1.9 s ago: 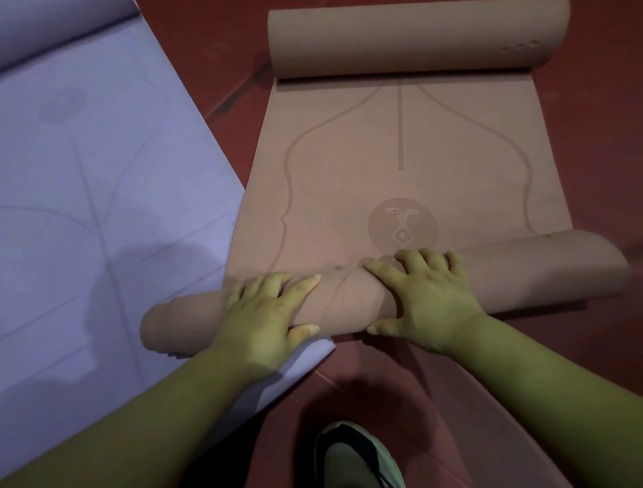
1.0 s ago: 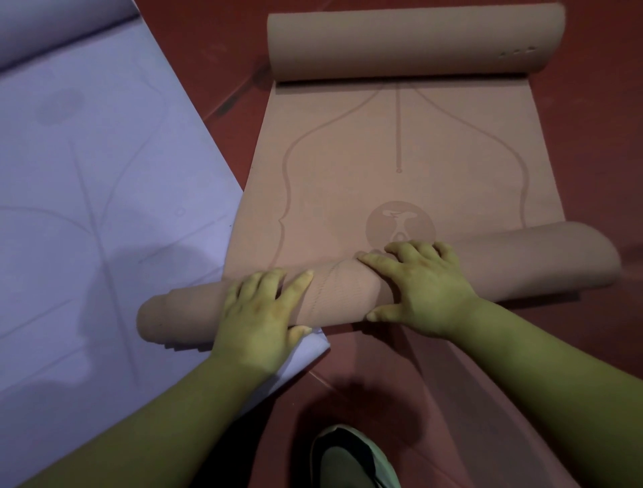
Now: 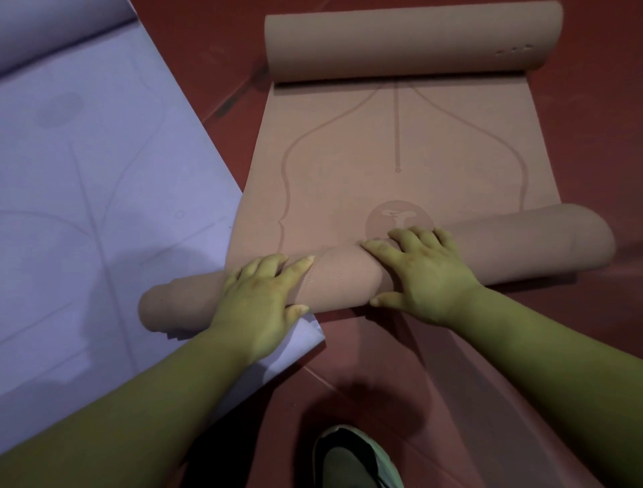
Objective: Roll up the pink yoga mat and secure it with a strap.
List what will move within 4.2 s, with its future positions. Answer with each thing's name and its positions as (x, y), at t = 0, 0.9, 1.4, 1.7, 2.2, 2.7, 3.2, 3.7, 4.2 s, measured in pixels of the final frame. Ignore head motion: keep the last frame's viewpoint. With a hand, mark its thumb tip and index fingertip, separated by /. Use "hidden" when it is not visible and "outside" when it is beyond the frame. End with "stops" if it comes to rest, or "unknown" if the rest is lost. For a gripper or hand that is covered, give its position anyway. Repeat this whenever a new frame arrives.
pink yoga mat: (392, 183) (394, 178) (395, 173) (403, 182) (416, 232) (417, 233) (414, 230) (413, 226) (413, 217)
left hand: (307, 297)/(306, 245) (312, 285)/(311, 237) (321, 284)/(313, 223) (316, 285)/(307, 223) (338, 365)/(327, 293) (340, 359)/(327, 285) (342, 342)/(329, 276) (343, 341)/(327, 272) (340, 328)/(317, 266)
right hand: (371, 304)/(366, 239) (366, 275)/(365, 220) (372, 271)/(365, 216) (363, 279)/(359, 226) (393, 351)/(377, 285) (383, 335)/(395, 297) (382, 344)/(391, 278) (381, 341)/(393, 268) (375, 311)/(385, 249)

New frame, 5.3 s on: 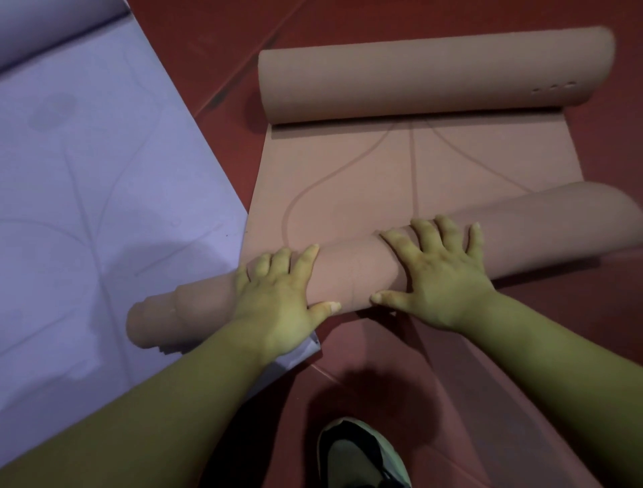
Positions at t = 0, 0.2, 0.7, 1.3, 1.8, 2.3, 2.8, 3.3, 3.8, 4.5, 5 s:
pink yoga mat: (410, 196) (408, 194) (405, 189) (406, 182) (424, 195) (442, 245) (445, 244) (444, 240) (443, 225) (442, 220) (438, 212)
left hand: (337, 296)/(311, 236) (339, 307)/(312, 241) (331, 284)/(308, 228) (324, 271)/(301, 219) (334, 310)/(299, 240) (343, 333)/(314, 266) (345, 328)/(318, 265) (345, 310)/(323, 247) (349, 300)/(326, 239) (347, 292)/(328, 232) (344, 295)/(329, 228)
right hand: (372, 295)/(387, 227) (368, 283)/(381, 219) (376, 292)/(382, 222) (376, 275)/(376, 206) (374, 292)/(376, 237) (377, 333)/(393, 273) (374, 320)/(392, 264) (371, 328)/(393, 254) (378, 306)/(395, 237) (382, 297)/(401, 231) (388, 291)/(400, 225)

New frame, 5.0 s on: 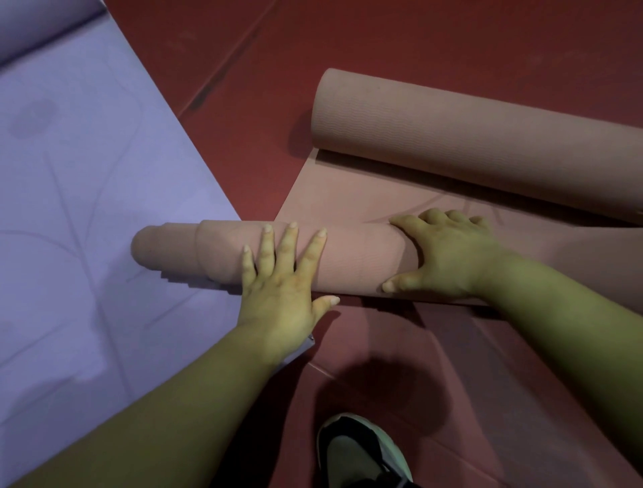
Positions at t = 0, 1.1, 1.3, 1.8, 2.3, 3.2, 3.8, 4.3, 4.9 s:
pink yoga mat: (427, 203) (422, 203) (420, 199) (409, 197) (415, 254) (396, 238) (416, 240) (417, 237) (413, 270)
left hand: (337, 292)/(318, 225) (333, 293)/(314, 231) (336, 289)/(314, 225) (336, 298)/(315, 230) (344, 342)/(308, 273) (371, 299)/(329, 242) (376, 267)/(337, 219) (398, 301)/(372, 226) (386, 338)/(372, 256)
right hand: (380, 286)/(391, 218) (385, 294)/(400, 219) (383, 280)/(397, 207) (391, 283)/(394, 207) (386, 343)/(384, 277) (394, 249)/(425, 205) (429, 259)/(448, 237) (431, 312)/(442, 229) (430, 324)/(428, 262)

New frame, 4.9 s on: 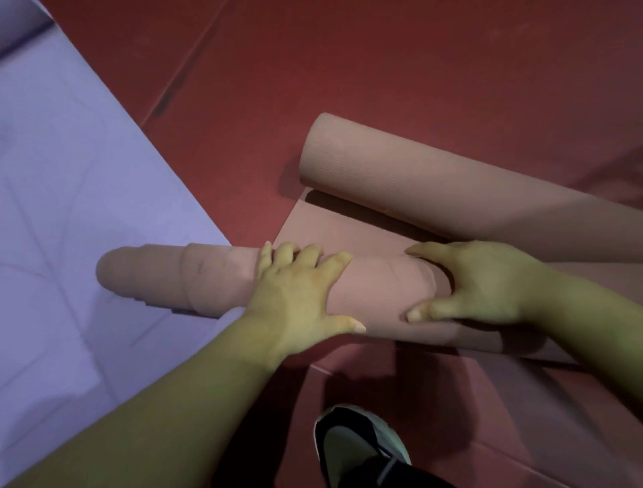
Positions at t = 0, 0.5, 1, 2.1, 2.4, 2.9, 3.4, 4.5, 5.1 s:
pink yoga mat: (387, 257) (381, 251) (395, 235) (409, 219) (407, 217) (404, 208) (403, 203) (394, 268) (393, 269)
left hand: (367, 326)/(347, 247) (367, 317)/(346, 244) (376, 278)/(346, 220) (371, 288)/(349, 218) (370, 269)/(346, 197) (367, 243)/(351, 197) (374, 268)/(350, 187) (361, 328)/(353, 261) (365, 318)/(342, 251)
right hand: (406, 308)/(403, 247) (400, 256)/(428, 189) (412, 209)/(446, 156) (424, 203)/(462, 131) (425, 205)/(461, 133) (418, 203)/(450, 135) (416, 207)/(443, 137) (410, 266)/(429, 189) (409, 250)/(434, 184)

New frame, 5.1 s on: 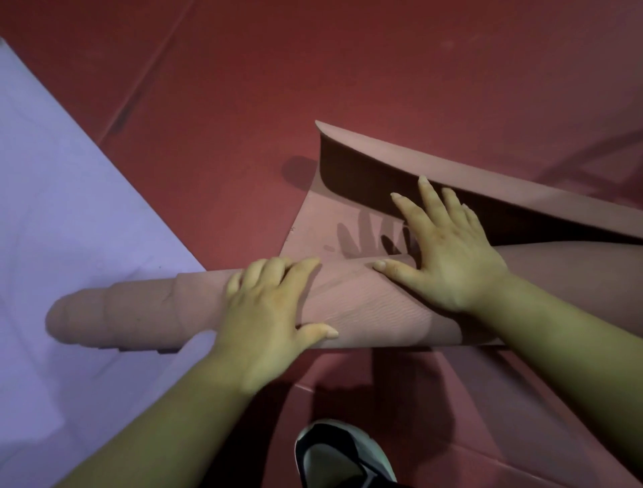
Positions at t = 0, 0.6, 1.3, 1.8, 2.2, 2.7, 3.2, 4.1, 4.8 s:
pink yoga mat: (364, 280) (364, 269) (366, 256) (369, 247) (366, 243) (362, 237) (364, 233) (359, 221) (363, 244)
left hand: (337, 331)/(313, 264) (344, 317)/(318, 252) (336, 307)/(312, 253) (338, 294)/(309, 242) (344, 287)/(304, 225) (336, 283)/(297, 224) (337, 278)/(290, 210) (327, 270)/(296, 198) (329, 283)/(314, 207)
right hand: (377, 260)/(398, 193) (377, 244)/(402, 180) (383, 222)/(407, 162) (387, 213)/(414, 151) (382, 207)/(422, 128) (368, 201)/(402, 119) (392, 226)/(418, 141) (368, 253)/(371, 174) (391, 281)/(366, 196)

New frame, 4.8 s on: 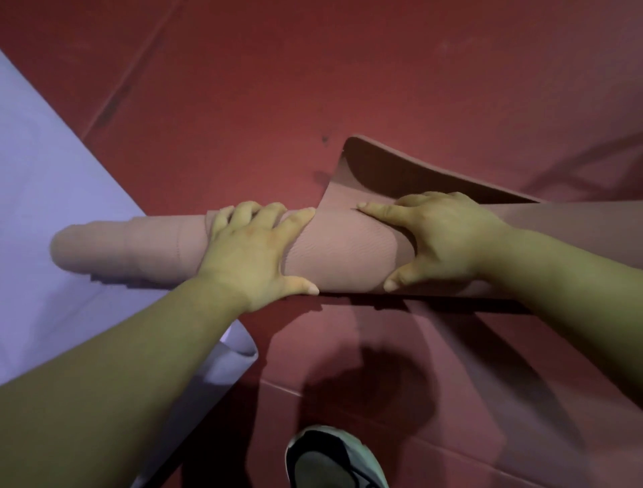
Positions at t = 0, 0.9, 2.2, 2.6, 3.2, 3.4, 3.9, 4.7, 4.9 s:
pink yoga mat: (357, 247) (365, 269) (435, 285) (484, 321) (489, 304) (468, 241) hidden hidden hidden
left hand: (321, 286)/(306, 208) (332, 284)/(304, 230) (426, 299)/(399, 249) (470, 342)/(437, 255) (467, 328)/(464, 242) (449, 278)/(436, 183) unknown
right hand: (384, 285)/(360, 198) (385, 230)/(385, 168) (472, 273)/(495, 249) (553, 311)/outside (540, 294)/(641, 332) (508, 218)/(624, 240) unknown

